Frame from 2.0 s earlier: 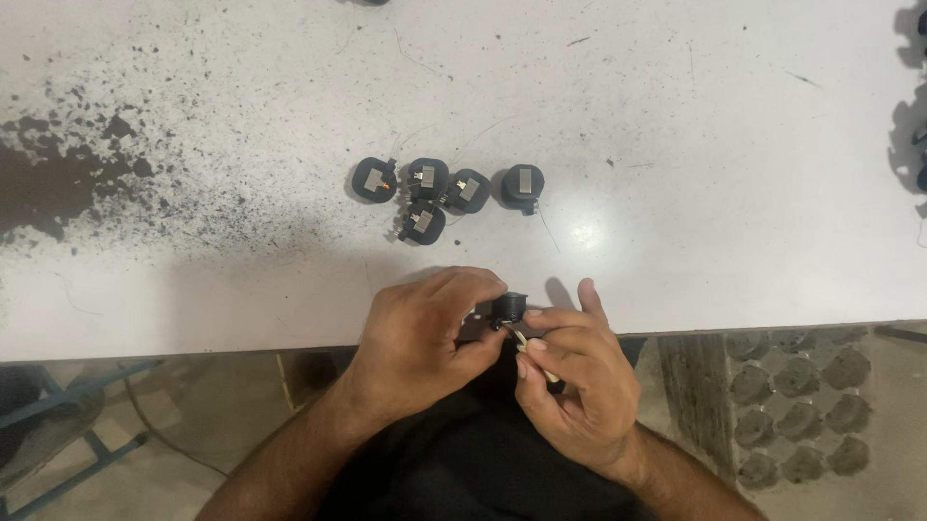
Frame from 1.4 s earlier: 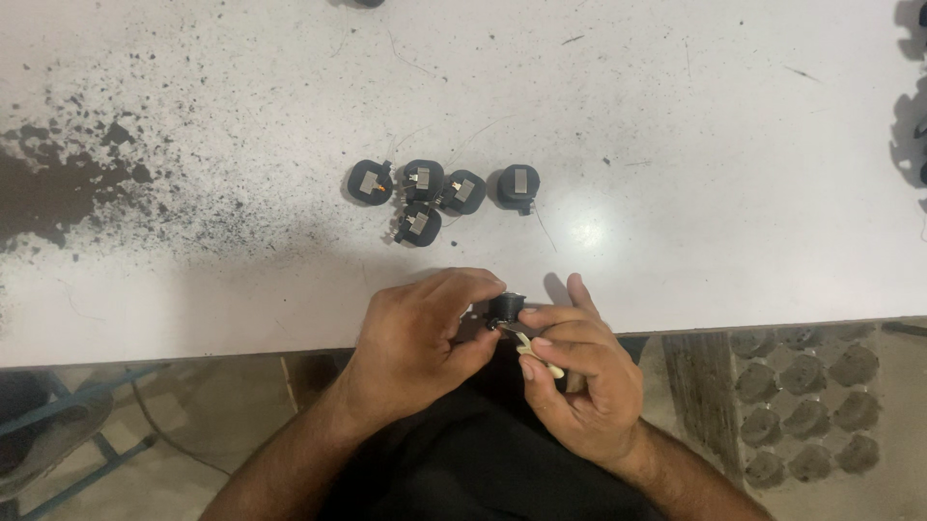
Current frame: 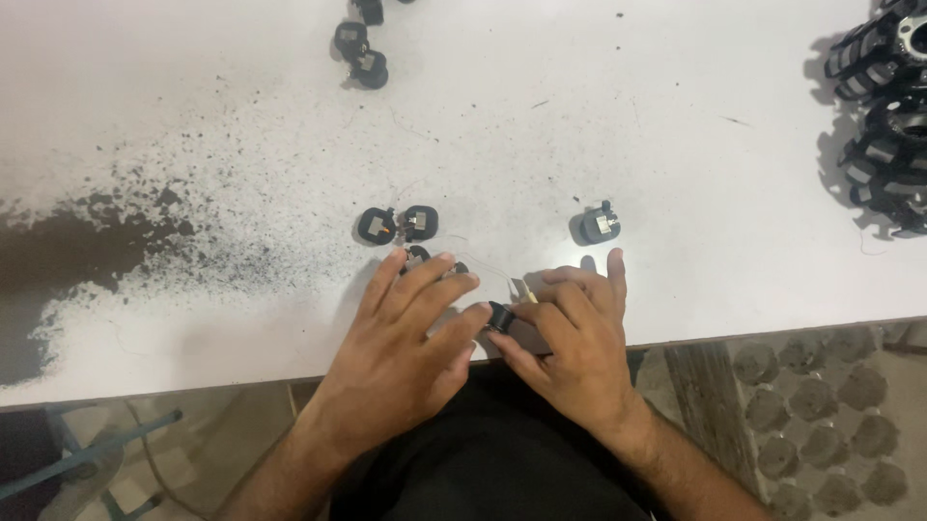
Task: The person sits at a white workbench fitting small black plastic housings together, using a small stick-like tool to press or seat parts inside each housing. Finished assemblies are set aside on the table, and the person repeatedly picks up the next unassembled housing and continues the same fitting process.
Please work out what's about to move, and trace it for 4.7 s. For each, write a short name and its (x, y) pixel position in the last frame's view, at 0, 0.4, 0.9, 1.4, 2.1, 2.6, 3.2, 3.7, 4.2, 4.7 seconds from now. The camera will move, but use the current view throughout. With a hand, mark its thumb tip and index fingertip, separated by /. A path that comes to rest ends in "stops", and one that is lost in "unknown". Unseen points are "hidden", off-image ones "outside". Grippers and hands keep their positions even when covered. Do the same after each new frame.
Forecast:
small snips with cream handle: (526, 294) (526, 302) (510, 362) (507, 365) (504, 365) (523, 350) (511, 307) stops
black plastic housing: (498, 317) (493, 324) (489, 330) (490, 331) (491, 328) (481, 321) (488, 330) stops
left hand: (467, 352)/(484, 313) (478, 349)/(475, 340) (480, 355)/(471, 352) (487, 363)/(482, 354) (478, 349)/(476, 341) (462, 347)/(453, 332) (470, 336)/(463, 330) (459, 345)/(452, 332) (469, 346)/(467, 332) (468, 341)/(467, 335)
right hand: (498, 339)/(518, 309) (499, 352)/(519, 324) (508, 373)/(514, 365) (503, 370)/(509, 366) (505, 371)/(506, 366) (514, 356)/(511, 350) (492, 352)/(499, 319) stops

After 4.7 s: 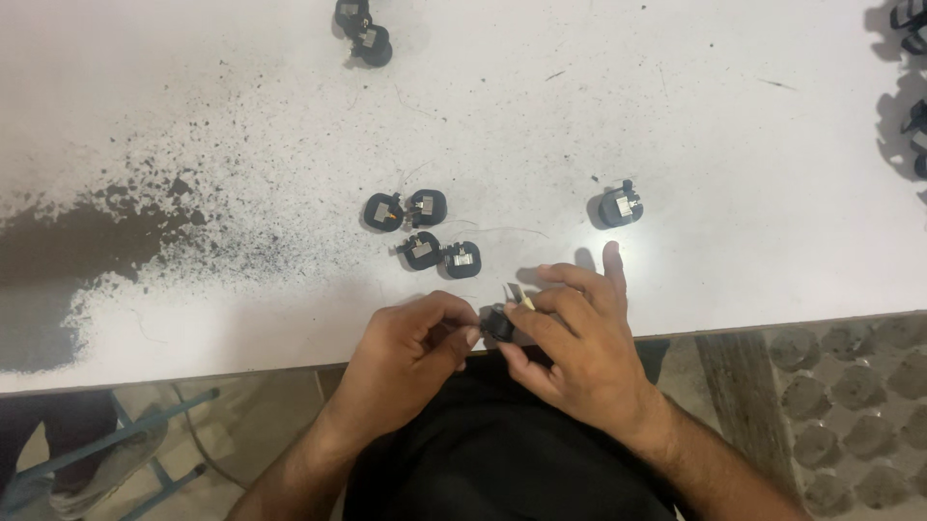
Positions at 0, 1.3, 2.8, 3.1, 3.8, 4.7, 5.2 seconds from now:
small snips with cream handle: (521, 298) (563, 292) (523, 344) (522, 347) (514, 337) (526, 278) (530, 284)
black plastic housing: (497, 324) (535, 275) (590, 207) stops
black plastic housing: (461, 259) (461, 259) (499, 309) (498, 309) (496, 306) (503, 305) (506, 311)
left hand: (475, 331)/(475, 325) (476, 301)/(470, 266) (492, 336)/(485, 328) (491, 337)/(487, 332) (486, 331)/(486, 319) (486, 324)/(489, 309) (479, 330)/(474, 321)
right hand: (503, 348)/(509, 314) (560, 313)/(564, 300) (519, 350)/(523, 343) (516, 350)/(520, 345) (519, 348)/(515, 347) (507, 329)/(518, 290) (505, 335)/(520, 297)

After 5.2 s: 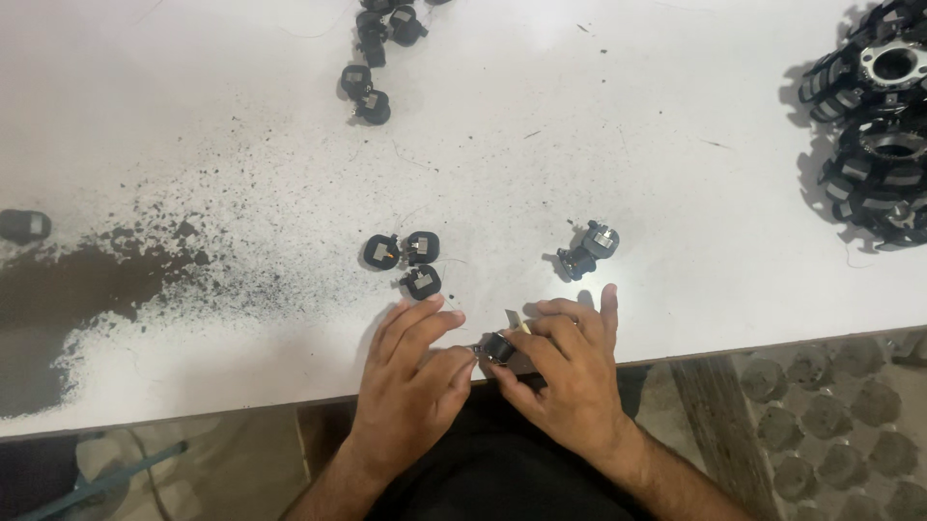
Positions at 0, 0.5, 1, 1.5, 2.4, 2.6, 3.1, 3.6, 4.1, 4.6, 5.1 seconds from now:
small snips with cream handle: (517, 323) (515, 324) (515, 393) (520, 389) (520, 312) (494, 309) (507, 308) (506, 309) (512, 378) (506, 370) (504, 372)
black plastic housing: (497, 347) (496, 353) (497, 353) (498, 353) (584, 288) stops
black plastic housing: (422, 282) (422, 282) (422, 282) (422, 282) (453, 319) (469, 346) (484, 341) stops
left hand: (471, 367)/(467, 357) (471, 363)/(462, 352) (483, 372)/(470, 367) (486, 375)/(469, 375) (474, 334)/(451, 303) (472, 368)/(462, 331) (451, 379)/(448, 367) (456, 382)/(452, 370) (477, 361)/(471, 345) (477, 367)/(471, 363) (470, 362)/(464, 353)
right hand: (495, 371)/(509, 335) (498, 375)/(505, 340) (511, 398)/(520, 393) (515, 392)/(525, 389) (517, 359)/(510, 326) (487, 374)/(483, 324) (485, 361)/(500, 328) (487, 362)/(501, 327) (504, 379)/(511, 373) stops

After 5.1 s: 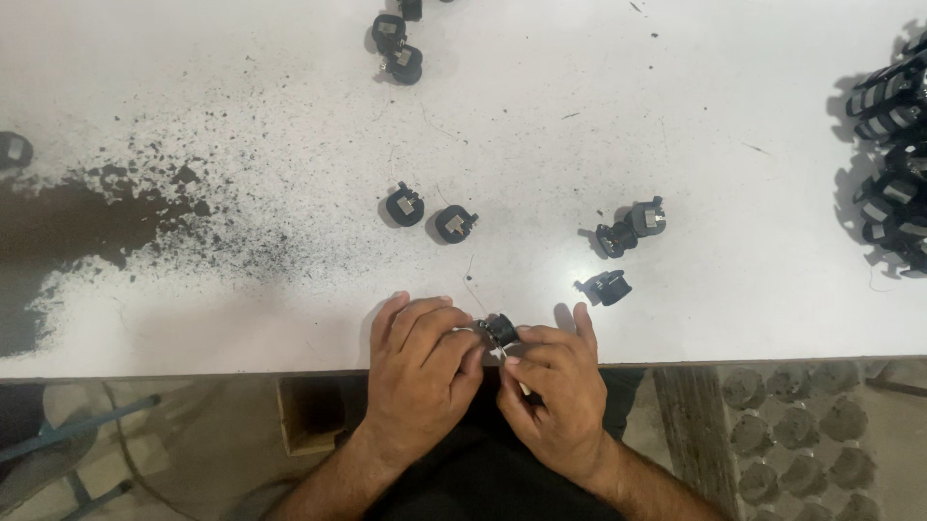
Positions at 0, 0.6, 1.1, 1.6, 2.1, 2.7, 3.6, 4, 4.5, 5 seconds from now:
small snips with cream handle: (511, 363) (512, 361) (512, 364) (512, 361) (514, 362) (510, 356) (531, 310) (533, 314) stops
left hand: (477, 350)/(473, 340) (483, 357)/(482, 351) (475, 352)/(474, 343) (489, 360)/(487, 353) (477, 349)/(475, 343) (474, 353)/(478, 347) (483, 343)/(473, 313) (484, 347)/(480, 331) (485, 350)/(481, 341) (485, 345)/(482, 332)
right hand: (505, 369)/(513, 365) (505, 370)/(514, 363) (504, 371)/(512, 367) (505, 370)/(514, 364) (508, 369)/(515, 365) (507, 360)/(507, 359) (503, 356)/(518, 324) stops

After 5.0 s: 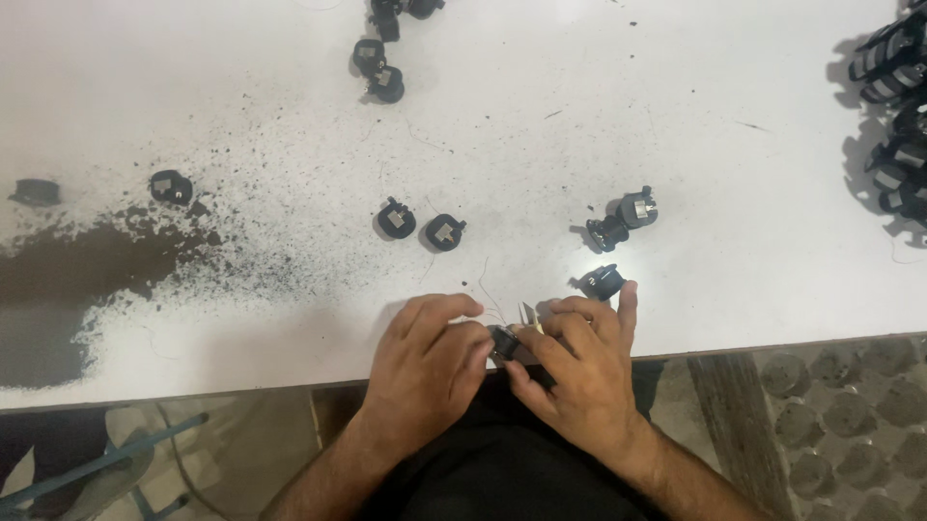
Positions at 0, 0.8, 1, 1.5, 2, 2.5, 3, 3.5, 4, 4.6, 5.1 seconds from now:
small snips with cream handle: (530, 317) (546, 310) (533, 380) (532, 379) (626, 308) (538, 292) (525, 290) (515, 304) (535, 291) (519, 365) (516, 364)
black plastic housing: (501, 344) (504, 335) (507, 338) (509, 338) (617, 272) (648, 256) stops
black plastic housing: (445, 232) (445, 232) (445, 232) (445, 232) (445, 232) (445, 232) (497, 322) (493, 339) (496, 338) stops
left hand: (485, 347)/(479, 335) (484, 354)/(471, 353) (493, 366)/(482, 360) (495, 367)/(484, 364) (490, 322)/(490, 305) (415, 330)/(438, 266) (508, 349)/(491, 299) (477, 347)/(467, 324) (475, 370)/(453, 340) (492, 365)/(490, 350) (496, 359)/(492, 351)
right hand: (509, 365)/(519, 331) (524, 363)/(531, 327) (528, 386)/(537, 371) (527, 381)/(530, 373) (609, 317)/(631, 311) (551, 309)/(550, 300) (508, 350)/(515, 301) (505, 362)/(505, 318) (535, 344)/(526, 312) (515, 373)/(520, 365) (512, 375)/(519, 370)

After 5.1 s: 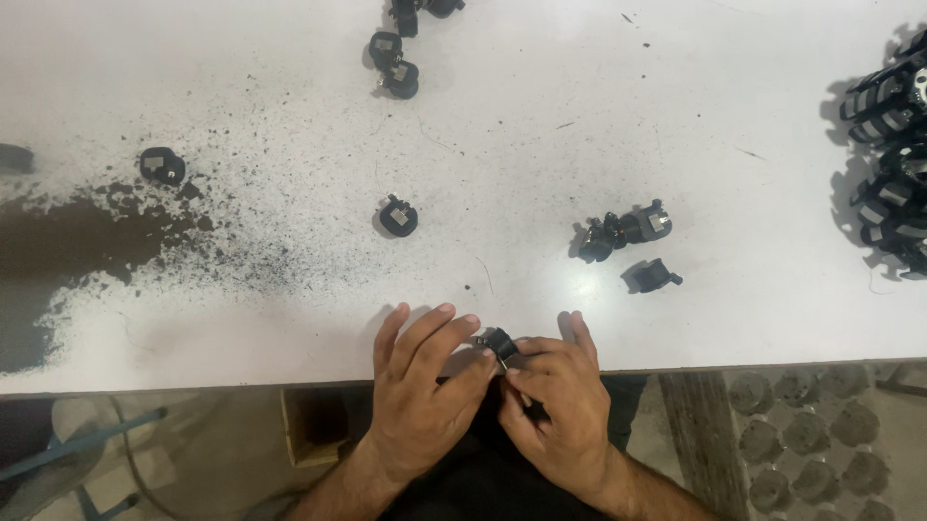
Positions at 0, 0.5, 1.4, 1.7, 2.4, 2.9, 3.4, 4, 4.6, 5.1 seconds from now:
small snips with cream handle: (511, 373) (503, 377) (518, 303) (516, 317) (520, 323) (519, 326) (527, 394) (556, 337) (520, 307) (520, 318)
black plastic housing: (498, 344) (496, 342) (494, 330) (494, 348) (498, 350) (498, 355) (509, 354) (543, 315) (633, 252) (633, 252)
black plastic housing: (398, 217) (398, 217) (398, 217) (398, 217) (398, 217) (398, 217) (398, 217) (398, 217) (487, 332) hidden
left hand: (492, 368)/(489, 359) (482, 363)/(482, 352) (471, 333)/(480, 302) (456, 354)/(457, 348) (471, 366)/(468, 359) (479, 361)/(473, 348) (494, 373)/(479, 370) (488, 338)/(477, 330) (501, 353)/(478, 315) (485, 376)/(504, 329)
right hand: (506, 384)/(516, 380) (504, 388)/(509, 387) (495, 356)/(509, 316) (495, 370)/(507, 333) (496, 373)/(509, 338) (496, 378)/(507, 343) (521, 398)/(529, 387) (551, 342)/(559, 335) (501, 370)/(512, 324) (497, 368)/(514, 338)

